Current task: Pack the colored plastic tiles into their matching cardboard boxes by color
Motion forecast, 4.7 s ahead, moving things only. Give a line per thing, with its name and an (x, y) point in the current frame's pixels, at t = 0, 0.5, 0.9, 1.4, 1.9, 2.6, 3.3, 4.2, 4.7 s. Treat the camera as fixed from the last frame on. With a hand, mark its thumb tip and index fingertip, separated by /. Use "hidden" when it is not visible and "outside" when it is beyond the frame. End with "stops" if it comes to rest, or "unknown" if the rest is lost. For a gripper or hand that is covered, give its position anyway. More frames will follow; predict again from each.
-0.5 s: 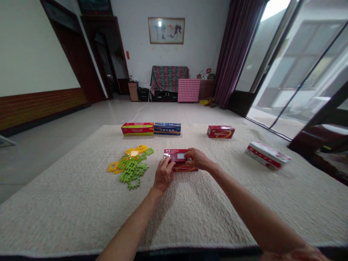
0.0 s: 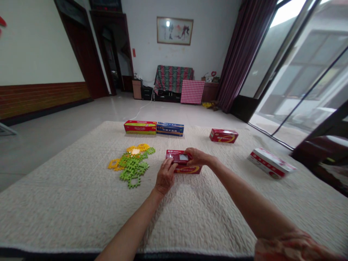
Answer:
red cardboard box with white label: (184, 162) (183, 161) (182, 161) (183, 161) (184, 161) (184, 162) (184, 160) (173, 153) (164, 147)
bunch of red plastic tiles: hidden hidden hidden (183, 160) (183, 160) (183, 160) (183, 160) (173, 154) (163, 149)
left hand: (171, 170)/(177, 164) (172, 170)/(177, 164) (171, 169)/(177, 164) (171, 170)/(177, 164) (176, 162)/(182, 158) (166, 156)/(166, 156) (168, 154)/(166, 141) (157, 148)/(161, 140) (147, 144)/(152, 137)
right hand: (188, 164)/(183, 156) (188, 160)/(183, 157) (189, 156)/(184, 156) (189, 143)/(187, 142) (186, 151)/(187, 139) (205, 157)/(200, 153) (199, 156)/(202, 149) (188, 151)/(187, 142) (178, 149)/(178, 139)

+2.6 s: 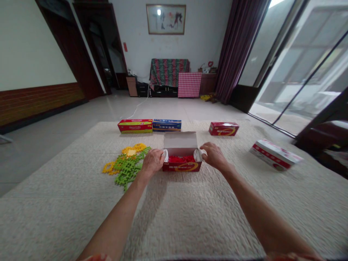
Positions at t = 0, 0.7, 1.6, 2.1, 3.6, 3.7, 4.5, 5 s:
red cardboard box with white label: (182, 160) (182, 159) (170, 151) (160, 146) (176, 148) (188, 158) (196, 173) (195, 172)
bunch of red plastic tiles: (181, 159) (181, 159) (170, 153) (160, 148) (142, 160) stops
left hand: (162, 156)/(163, 156) (165, 153)/(162, 139) (153, 148)/(157, 138) (142, 144)/(147, 136) (159, 143)/(163, 135) (168, 151)/(172, 142) (166, 160)/(167, 153) (175, 168)/(173, 158)
right hand: (204, 153)/(199, 149) (198, 153)/(200, 145) (186, 149)/(185, 139) (176, 147)/(175, 136) (194, 147)/(192, 136) (207, 153)/(203, 143) (221, 161)/(222, 152) (214, 167)/(212, 153)

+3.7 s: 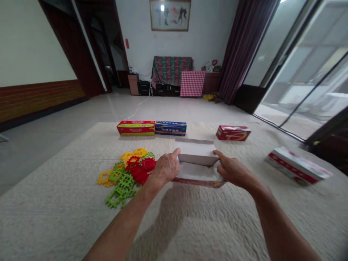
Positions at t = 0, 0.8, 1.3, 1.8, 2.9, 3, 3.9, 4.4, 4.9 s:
red cardboard box with white label: (197, 170) (207, 189) (206, 187) (205, 186) (209, 191) (209, 191) (208, 190) stops
left hand: (174, 161)/(178, 150) (171, 172)/(172, 163) (182, 182)/(179, 168) (182, 181)/(179, 160) (182, 189)/(184, 176) (183, 189)/(186, 176) (184, 188)/(187, 184) (185, 189)/(186, 183) (185, 192)/(186, 187)
right hand: (219, 165)/(213, 152) (240, 178)/(239, 165) (228, 182)/(225, 164) (226, 182)/(227, 159) (230, 184)/(228, 177) (230, 185)/(228, 177) (235, 191)/(229, 184) (231, 191)/(226, 182) (228, 197)/(226, 186)

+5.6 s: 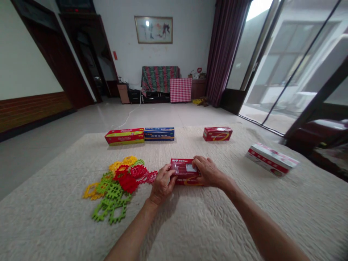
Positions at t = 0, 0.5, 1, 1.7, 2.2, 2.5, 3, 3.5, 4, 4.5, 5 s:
red cardboard box with white label: (189, 172) (191, 143) (191, 134) stops
blue cardboard box: (159, 134) (159, 134) (159, 134) (159, 134) (160, 133) (160, 133) (162, 150) (167, 176) stops
left hand: (173, 175)/(175, 170) (176, 162)/(178, 153) (176, 162)/(179, 155) (154, 164)/(155, 158) (142, 163)/(143, 158) (142, 163)/(143, 158) (138, 161)/(140, 156) (148, 171)/(145, 165) (147, 179)/(144, 172) (148, 178)/(141, 169) (148, 179)/(136, 166)
right hand: (197, 176)/(195, 170) (195, 145)/(193, 139) (193, 136)/(191, 131) (167, 138)/(164, 137) (161, 132)/(160, 132) (161, 133)/(160, 134) (166, 148)/(167, 150) (170, 180)/(171, 184) (174, 178)/(172, 178) (173, 179)/(169, 170) (172, 168)/(170, 167)

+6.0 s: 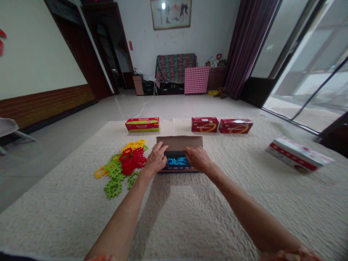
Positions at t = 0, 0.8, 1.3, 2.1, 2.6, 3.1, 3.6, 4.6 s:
blue cardboard box: (180, 160) (181, 161) (181, 162) (150, 144) (147, 145) (141, 136) (139, 137) (173, 144)
bunch of blue plastic tiles: (177, 162) (177, 162) (181, 162) (148, 146) (144, 146) (139, 149) (136, 163) (136, 163)
left hand: (163, 156)/(169, 147) (155, 152)/(158, 149) (156, 156)/(160, 150) (126, 143)/(129, 135) (124, 143)/(124, 137) (120, 137)/(121, 133) (117, 136)/(118, 132) (147, 139)/(149, 135)
right hand: (186, 153)/(185, 155) (200, 153)/(199, 147) (204, 155)/(200, 153) (173, 144)/(169, 138) (167, 143)/(164, 138) (161, 138)/(158, 134) (158, 137)/(155, 133) (196, 140)/(193, 137)

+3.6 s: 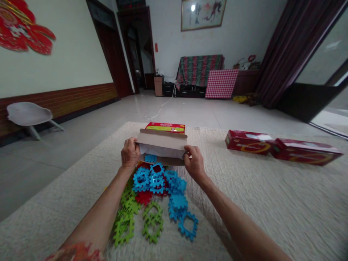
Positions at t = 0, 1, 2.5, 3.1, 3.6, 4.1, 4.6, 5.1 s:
blue cardboard box: (162, 149) (215, 173) (247, 202) (253, 209) (257, 217) (251, 209) (252, 212) (238, 203)
left hand: (136, 143)/(137, 139) (176, 158)/(178, 151) (206, 190)/(204, 174) (207, 190)/(202, 172) (207, 193)/(211, 181) (202, 192)/(208, 183) (202, 194)/(209, 196) (201, 186)/(206, 188)
right hand: (188, 153)/(184, 147) (258, 175)/(247, 165) (290, 209)/(288, 186) (297, 211)/(304, 190) (302, 218)/(300, 210) (297, 222)/(297, 217) (300, 232)/(296, 230) (269, 226)/(265, 215)

